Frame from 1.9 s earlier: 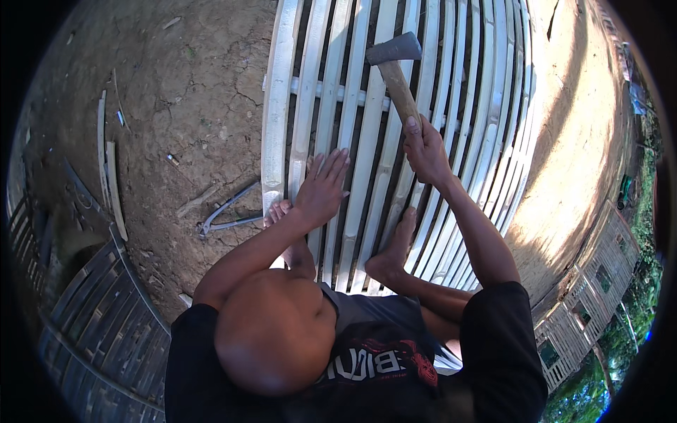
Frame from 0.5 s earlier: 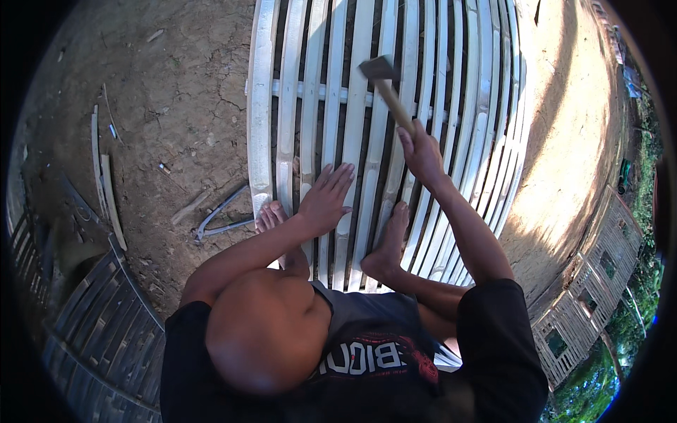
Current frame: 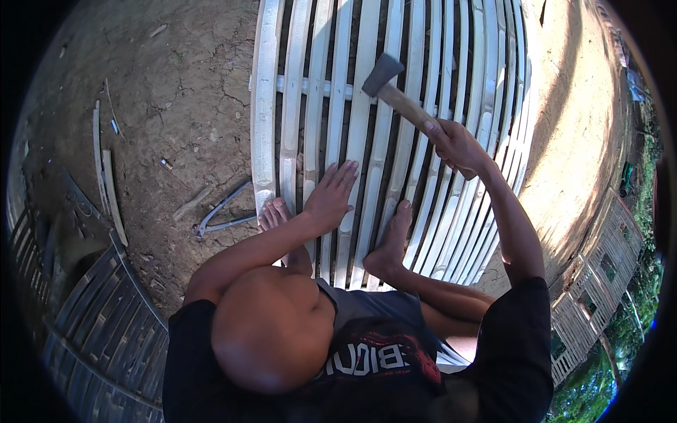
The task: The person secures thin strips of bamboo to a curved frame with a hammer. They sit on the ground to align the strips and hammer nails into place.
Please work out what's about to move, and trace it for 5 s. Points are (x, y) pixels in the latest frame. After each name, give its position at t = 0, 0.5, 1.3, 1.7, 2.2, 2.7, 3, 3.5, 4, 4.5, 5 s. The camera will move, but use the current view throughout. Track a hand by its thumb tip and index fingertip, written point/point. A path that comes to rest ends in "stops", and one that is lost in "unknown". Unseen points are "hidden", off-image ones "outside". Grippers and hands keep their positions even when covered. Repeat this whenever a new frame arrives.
hatchet with wooden handle: (407, 108) (391, 113) (435, 103) (405, 101) (409, 106) (418, 110) (418, 110) (410, 117) (439, 115) (452, 117) (457, 102)
right hand: (424, 119)/(431, 140) (406, 137)/(413, 147) (447, 135)/(454, 142) (417, 136)/(424, 138) (422, 130)/(430, 137) (434, 118)/(431, 135) (434, 120)/(432, 136) (425, 139)/(429, 148) (442, 145)/(446, 145) (442, 134)/(447, 138) (459, 121)/(451, 133)

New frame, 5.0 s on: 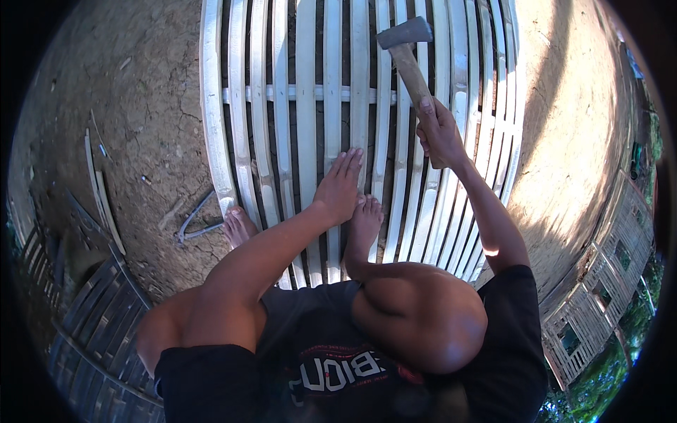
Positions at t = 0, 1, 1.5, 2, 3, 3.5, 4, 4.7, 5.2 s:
hatchet with wooden handle: (415, 85) (398, 107) (402, 116) (418, 109) (409, 115) (425, 109) (399, 127) (430, 116) (431, 122)
right hand: (417, 105)/(415, 120) (410, 128)/(415, 133) (399, 142)/(410, 145) (426, 135)/(433, 136) (426, 133)/(432, 143) (426, 139)/(426, 149) (410, 150)/(421, 154) (428, 144)/(434, 151) (436, 141)/(431, 155)

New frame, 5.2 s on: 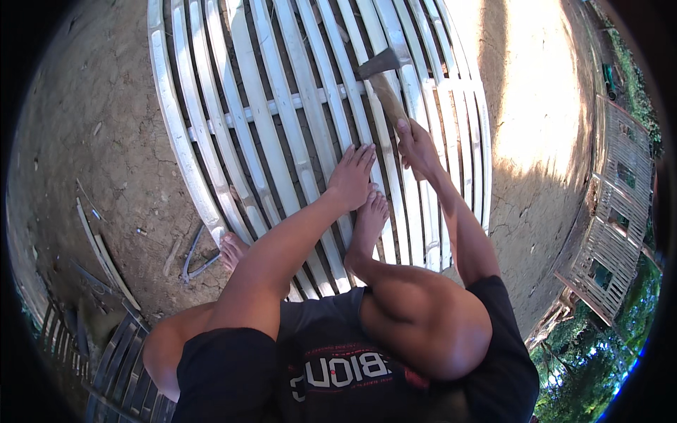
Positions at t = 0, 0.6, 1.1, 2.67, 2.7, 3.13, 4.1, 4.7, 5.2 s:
hatchet with wooden handle: (390, 104) (388, 117) (378, 119) (393, 102) (396, 99) (413, 90) (393, 101) (414, 97) (422, 85)
right hand: (400, 119)/(402, 135) (396, 131)/(396, 148) (389, 137)/(397, 143) (404, 117)/(411, 122) (406, 115)/(412, 121) (427, 104)/(424, 120) (404, 127)/(413, 131) (428, 109)/(433, 114) (434, 102)/(432, 115)

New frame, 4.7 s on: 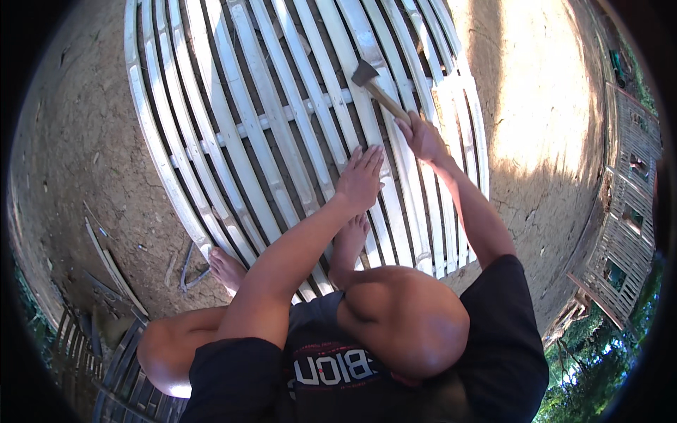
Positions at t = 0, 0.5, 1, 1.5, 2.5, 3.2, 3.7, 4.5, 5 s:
hatchet with wooden handle: (385, 100) (391, 86) (405, 94) (398, 104) (443, 85) (407, 120) (463, 87) (427, 109) (468, 97)
left hand: (381, 181)/(382, 152) (373, 191)/(377, 160) (373, 187)/(380, 155) (369, 187)/(376, 156) (394, 179)/(396, 150) (394, 183)/(399, 152) (415, 180)/(417, 150) unknown
right hand: (400, 112)/(408, 116) (404, 104)/(408, 117) (419, 111)/(418, 127) (398, 130)/(403, 137) (436, 108)/(429, 116) (420, 138)/(424, 138) (458, 105)/(449, 119) (434, 132)/(434, 133) (452, 118)/(455, 122)

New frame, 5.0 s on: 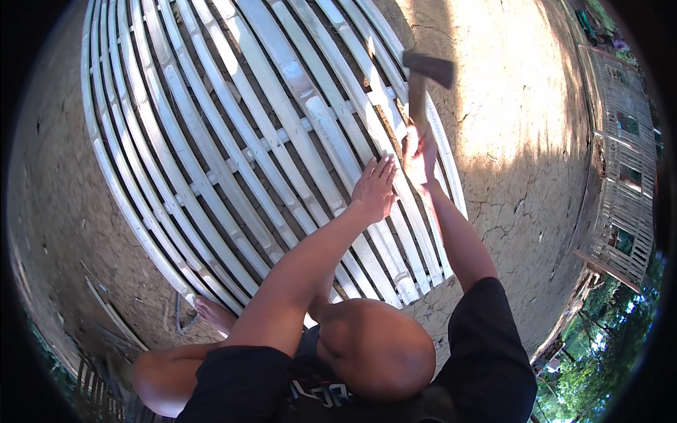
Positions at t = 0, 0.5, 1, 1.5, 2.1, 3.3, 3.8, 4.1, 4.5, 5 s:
hatchet with wooden handle: (418, 104) (376, 115) (405, 87) (391, 105) (405, 91) (425, 109) (399, 103) (408, 104) (406, 102) (416, 80)
left hand: (394, 192)/(395, 164) (388, 198)/(391, 167) (387, 198)/(391, 166) (389, 197)/(394, 165) (385, 201)/(391, 168) (403, 182)/(403, 153) (398, 184)/(401, 154) (397, 183)/(401, 153) (398, 184)/(405, 152) (389, 187)/(398, 155)
right hand: (404, 131)/(409, 134) (395, 132)/(397, 133) (404, 114)/(404, 128) (410, 115)/(423, 126) (412, 114)/(415, 123) (424, 131)/(424, 136) (419, 130)/(426, 138) (427, 112)/(433, 127) (434, 109)/(433, 113) (429, 109)/(435, 121)

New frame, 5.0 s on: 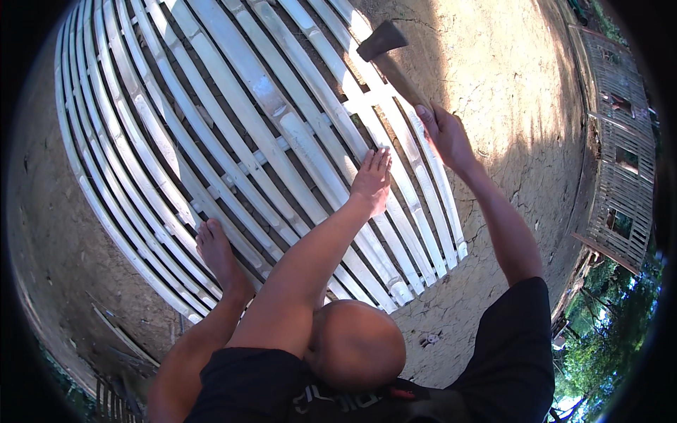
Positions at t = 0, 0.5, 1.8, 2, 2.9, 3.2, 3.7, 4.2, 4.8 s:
hatchet with wooden handle: (401, 82) (396, 121) (438, 71) (413, 96) (408, 121) (434, 111) (431, 103) (454, 95) (446, 102)
left hand: (379, 194)/(387, 159) (385, 192)/(392, 157) (408, 178)/(408, 145) (406, 180)/(406, 146) (400, 182)/(408, 146) (378, 107)/(390, 80) (374, 76)/(380, 53) stops
right hand: (416, 115)/(423, 125) (414, 143)/(422, 148) (438, 94)/(439, 107) (434, 109)/(447, 117) (426, 136)/(431, 144) (439, 135)/(442, 145) (431, 131)/(434, 142) (447, 116)/(439, 131) (441, 123)/(430, 141)

